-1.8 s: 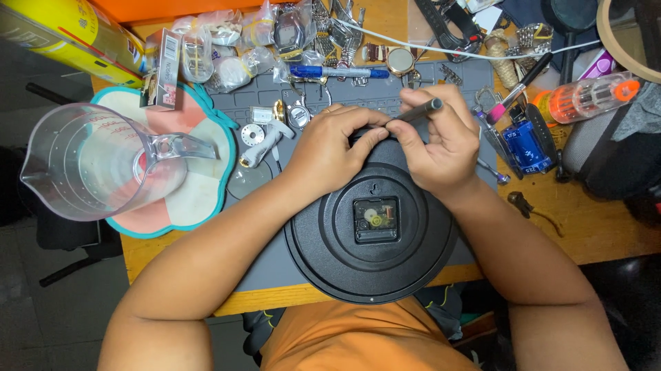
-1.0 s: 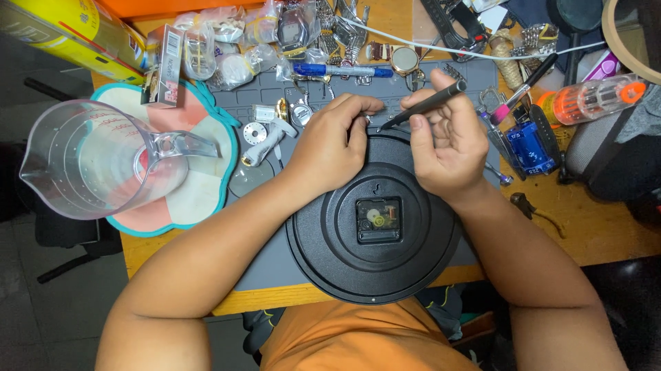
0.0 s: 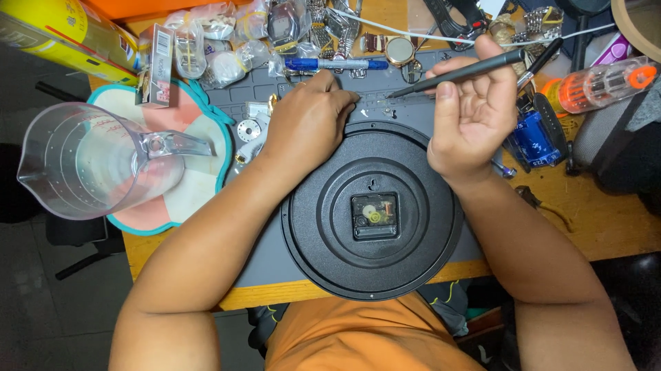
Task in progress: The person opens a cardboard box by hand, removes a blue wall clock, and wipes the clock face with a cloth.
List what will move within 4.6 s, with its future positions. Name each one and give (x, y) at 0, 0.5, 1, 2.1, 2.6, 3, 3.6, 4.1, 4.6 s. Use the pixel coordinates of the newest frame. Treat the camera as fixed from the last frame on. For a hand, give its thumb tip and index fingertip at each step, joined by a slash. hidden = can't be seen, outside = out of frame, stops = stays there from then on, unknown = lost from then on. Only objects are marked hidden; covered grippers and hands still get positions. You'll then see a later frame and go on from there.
wall clock body with white dial and black back: (372, 210) (372, 210) (372, 210) (372, 210) (357, 194) (358, 188) stops
dark grey pen screwdriver: (460, 74) (547, 146) (416, 310) (396, 295) (394, 299) (398, 293) (394, 290) (397, 283) (401, 283)
left hand: (350, 103)/(355, 97) (342, 88)/(357, 74) (366, 305)/(365, 262) (366, 266)/(357, 236) (375, 279)/(379, 259) (376, 274)/(378, 263) (373, 268)/(372, 260) (361, 285)/(359, 261) (350, 277)/(353, 259)
right hand: (446, 81)/(482, 43) (508, 156)/(556, 133) (401, 308)/(427, 302) (379, 290)/(389, 282) (385, 289)/(377, 276) (377, 287)/(385, 268) (373, 282)/(378, 259) (382, 279)/(383, 258) (389, 280)/(395, 258)

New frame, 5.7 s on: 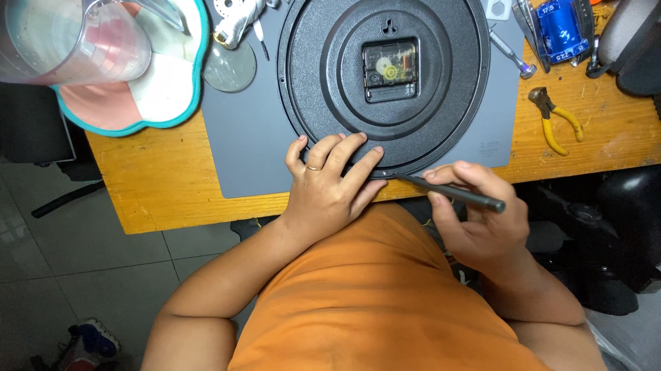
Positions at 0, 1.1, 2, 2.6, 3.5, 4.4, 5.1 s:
dark grey pen screwdriver: (454, 193) (432, 196) (428, 197) stops
right hand: (431, 191)/(455, 164) (410, 192)/(434, 172) (409, 195)/(422, 173) stops

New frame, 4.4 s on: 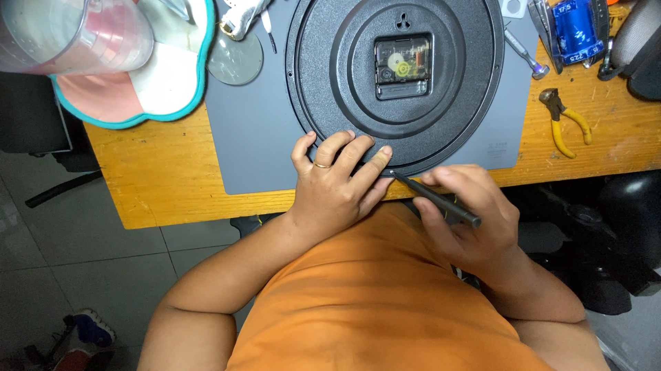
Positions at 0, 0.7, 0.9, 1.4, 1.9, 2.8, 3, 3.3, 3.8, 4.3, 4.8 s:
wall clock body with white dial and black back: (396, 67) (396, 67) (396, 67) (396, 67) (396, 67) (396, 67) (396, 67) (396, 67) (396, 67) (370, 101) (369, 135)
dark grey pen screwdriver: (439, 200) (439, 195) (439, 195) (441, 197) (445, 197) (445, 199) (456, 203) (472, 222) (571, 175) (498, 133) (491, 167)
left hand: (385, 174)/(386, 152) (385, 174)/(387, 152) (385, 175)/(388, 153) (388, 174)/(387, 153) (390, 190)/(384, 165) (378, 208)/(380, 174) (375, 195)/(383, 168) (380, 181)/(396, 183) outside/(322, 2) (270, 123)/(267, 129) (271, 134)/(269, 133)
right hand: (421, 196)/(437, 169) (422, 194)/(439, 170) (421, 197)/(440, 171) (416, 191)/(435, 170) (422, 191)/(435, 170) (422, 193)/(438, 174) (433, 202)/(457, 180) (453, 221)/(500, 204) (537, 176)/(551, 160) (457, 133)/(483, 134) (450, 163)/(475, 165)

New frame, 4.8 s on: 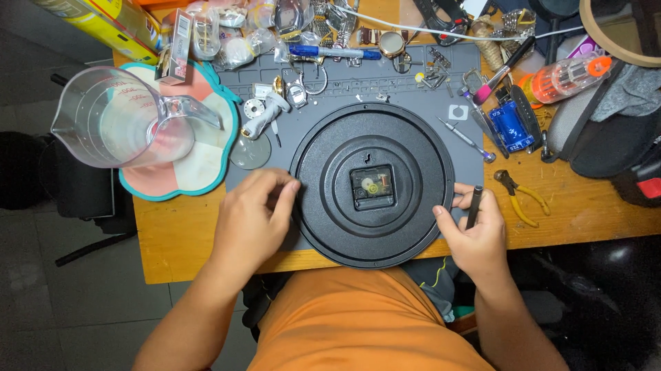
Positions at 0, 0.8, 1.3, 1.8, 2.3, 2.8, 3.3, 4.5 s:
wall clock body with white dial and black back: (372, 185) (371, 182) (372, 182) (371, 195) (378, 211) (363, 190) (376, 195) (376, 195)
blue clock frame ring: hidden hidden hidden hidden (381, 213) (364, 188) (372, 185) (391, 205)
clear round glass cover: hidden hidden hidden hidden (377, 216) (363, 191) (376, 195) (376, 195)
dark grey pen screwdriver: (473, 210) (475, 203) (486, 196) (489, 195) (521, 220) (450, 206) (497, 214) (548, 253)
left hand: (297, 180)/(295, 180) (348, 80)/(348, 71) (296, 190)/(286, 175) (285, 202)/(291, 202) (269, 201)/(280, 184) (291, 200)/(286, 171) (289, 192)/(277, 174) (277, 201)/(272, 197)
right hand: (440, 208)/(460, 209) (439, 207)/(460, 204) (455, 193)/(473, 192) (456, 196)/(479, 189) (474, 200)/(502, 219) (454, 196)/(457, 208) (464, 207)/(479, 224) (488, 220)/(533, 249)

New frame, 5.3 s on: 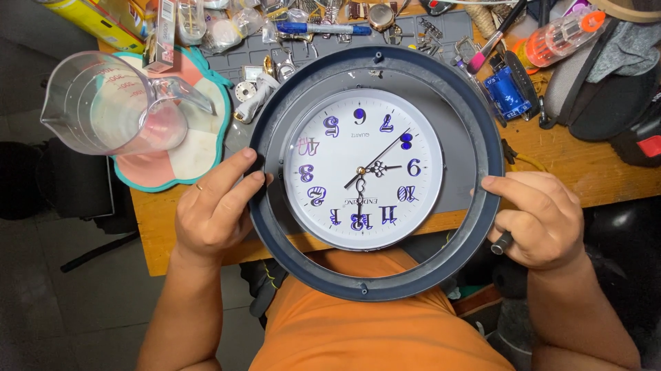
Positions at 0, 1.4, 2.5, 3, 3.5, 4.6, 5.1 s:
wall clock body with white dial and black back: (362, 170) (362, 170) (362, 170) (362, 170) (362, 170) (360, 172) (420, 120)
blue clock frame ring: (375, 173) (379, 160) hidden hidden outside stops
clear round glass cover: (362, 170) (362, 170) (362, 170) (362, 170) (362, 170) (360, 173) (414, 128)
dark grey pen screwdriver: (502, 242) (497, 228) hidden (641, 57) hidden (479, 148) (479, 148)
left hand: (265, 181)/(258, 175) (271, 182)/(269, 188) (299, 151)/(301, 139) (298, 146)/(300, 140) (292, 144)/(291, 144) (295, 149)/(299, 139) (284, 144)/(282, 114)
right hand: (492, 207)/(501, 220) (507, 189)/(504, 207) unknown

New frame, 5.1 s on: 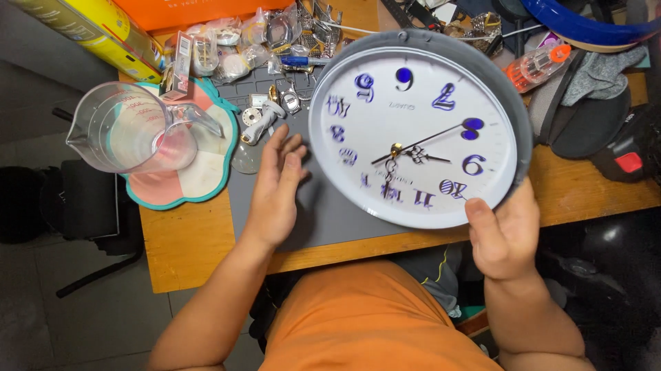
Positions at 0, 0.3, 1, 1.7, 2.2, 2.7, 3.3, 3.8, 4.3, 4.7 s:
wall clock body with white dial and black back: (416, 132) (335, 186) (334, 178) (418, 148) (371, 165) (377, 168) stops
clear round glass cover: (411, 137) hidden hidden (243, 223) (237, 217) (288, 208) (375, 168) (344, 115) (345, 114) (346, 104)
grey cloth: (601, 75) (601, 75) (601, 75) (601, 75) (601, 75) (601, 75) (601, 75) (601, 75) (625, 74) (575, 124)
left hand: (294, 155)/(291, 130) (285, 142)/(322, 139) (285, 143)/(326, 131) (184, 179)/(249, 143) (173, 173)/(236, 131) (228, 161)/(296, 130) (242, 170)/(309, 152) (247, 126)/(278, 96) (252, 128)/(279, 100) (258, 128)/(285, 101)
right hand: (467, 203)/(489, 156) (388, 249)/(361, 238) (375, 270)/(360, 223) (515, 156)/(493, 151) (452, 159)/(439, 149) (417, 206)/(403, 175) (457, 206)/(446, 181) (596, 106)/(612, 90) (613, 100)/(623, 95) (574, 159)/(584, 172)

